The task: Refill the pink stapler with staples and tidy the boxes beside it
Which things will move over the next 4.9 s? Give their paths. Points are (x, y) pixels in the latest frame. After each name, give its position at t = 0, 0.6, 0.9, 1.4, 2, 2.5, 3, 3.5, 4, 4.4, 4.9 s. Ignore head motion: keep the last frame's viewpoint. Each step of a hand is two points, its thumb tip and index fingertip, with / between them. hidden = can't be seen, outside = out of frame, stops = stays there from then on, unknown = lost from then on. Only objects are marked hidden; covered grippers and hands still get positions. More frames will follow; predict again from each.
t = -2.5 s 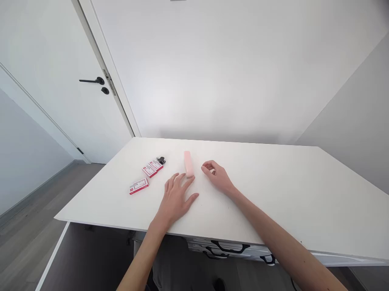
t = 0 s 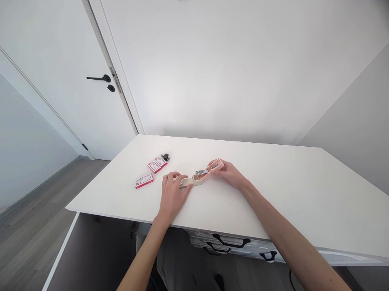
red and white staple box: (145, 180) (145, 180) (145, 180) (162, 183) (183, 189) (186, 193) (187, 185) (186, 184) (186, 184) (186, 185) (191, 179)
left hand: (190, 184)/(188, 178) (174, 179)/(169, 170) (151, 184)/(144, 173) (163, 188)/(158, 177) (184, 195)/(179, 181) (187, 199)/(183, 184) (183, 195)/(183, 184) (182, 193)/(183, 186) (177, 191)/(181, 184) (175, 192)/(181, 185) (186, 195)/(183, 184)
right hand: (212, 171)/(210, 169) (211, 175)/(211, 168) (211, 174)/(212, 167) (209, 174)/(211, 165) (205, 183)/(206, 183) (200, 194)/(198, 190) (198, 182)/(198, 176) (198, 182)/(198, 180) (200, 181)/(200, 185) (199, 182)/(200, 185) (201, 175)/(202, 173)

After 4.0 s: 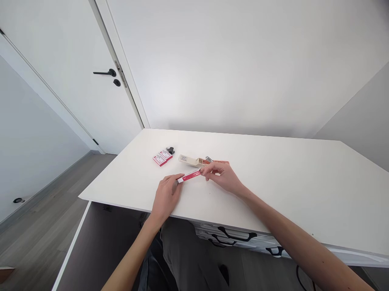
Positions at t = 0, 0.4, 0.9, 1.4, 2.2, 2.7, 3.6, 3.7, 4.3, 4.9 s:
red and white staple box: (190, 176) (190, 177) (196, 172) (193, 177) (179, 174) (153, 169) stops
strip of metal staples: hidden hidden hidden hidden (188, 189) (188, 189) (189, 188) (189, 187) (215, 163) (202, 160)
left hand: (181, 183)/(185, 176) (179, 184)/(185, 177) (190, 187)/(187, 177) (190, 186)/(188, 185) (172, 177)/(172, 181) (147, 168)/(142, 167) (184, 171)/(188, 158) (184, 171)/(187, 158) (184, 173)/(187, 163) (184, 173)/(187, 165)
right hand: (204, 173)/(204, 177) (203, 174)/(204, 178) (205, 168)/(207, 165) (202, 172)/(199, 169) (201, 176)/(199, 172) (199, 180)/(198, 179) (190, 189)/(189, 187) (190, 187)/(191, 187) (212, 159)/(212, 159) (210, 163)/(205, 159)

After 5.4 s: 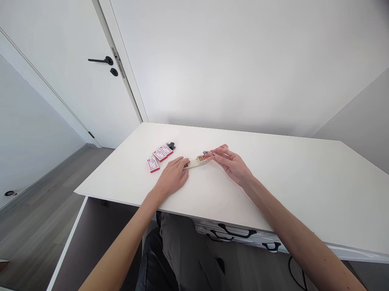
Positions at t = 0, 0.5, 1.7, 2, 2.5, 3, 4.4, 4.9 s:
pink stapler: (202, 159) (204, 160) (205, 165) (205, 165) (205, 165) (206, 164) (203, 168) (202, 169)
left hand: (187, 171)/(191, 163) (189, 170)/(192, 163) (187, 170)/(193, 163) (188, 170)/(193, 163) (188, 170)/(194, 163) (188, 169)/(193, 165) (195, 177)/(192, 171) (195, 178)/(190, 173)
right hand: (217, 156)/(216, 152) (216, 154)/(216, 151) (213, 158)/(210, 157) (213, 158)/(210, 159) (212, 160)/(210, 157) (226, 147)/(223, 153) (204, 168)/(202, 162) (201, 172)/(199, 164)

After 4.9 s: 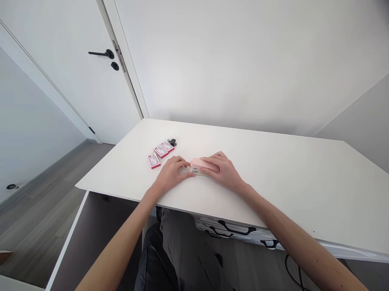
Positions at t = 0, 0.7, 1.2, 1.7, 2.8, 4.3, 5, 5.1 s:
pink stapler: (204, 166) (213, 157) (219, 162) stops
red and white staple box: (154, 161) (156, 162) (183, 175) (214, 167) (218, 165) stops
red and white staple box: (160, 151) (160, 151) (160, 151) (160, 151) (198, 159) (214, 166) stops
red and white staple box: (167, 146) (167, 146) (167, 146) (167, 146) (167, 146) (208, 157) (210, 159) (210, 159)
left hand: (196, 175)/(191, 170) (169, 168)/(160, 154) (185, 189)/(182, 167) (205, 179)/(210, 159) (196, 169)/(191, 145) (207, 164)/(202, 145) (201, 159)/(199, 151) (201, 161)/(200, 151)
right hand: (202, 169)/(200, 161) (213, 164)/(214, 150) (217, 181)/(225, 154) (219, 184)/(223, 156) (242, 187)/(241, 172) (245, 187)/(240, 174) stops

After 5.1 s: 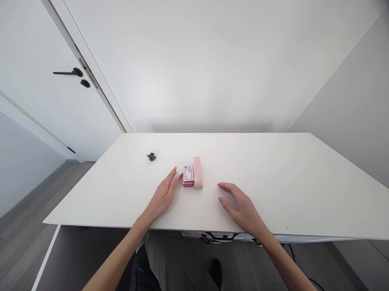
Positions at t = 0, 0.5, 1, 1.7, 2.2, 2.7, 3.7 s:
black binder clips: (151, 157) (151, 157) (151, 157) (151, 157) (155, 157) (159, 157) (190, 165)
left hand: (177, 178)/(178, 167) (179, 181)/(178, 166) (184, 182)/(188, 169) (193, 187)/(191, 154) (171, 159)/(168, 147) (151, 170)/(155, 151) (166, 167)/(171, 156)

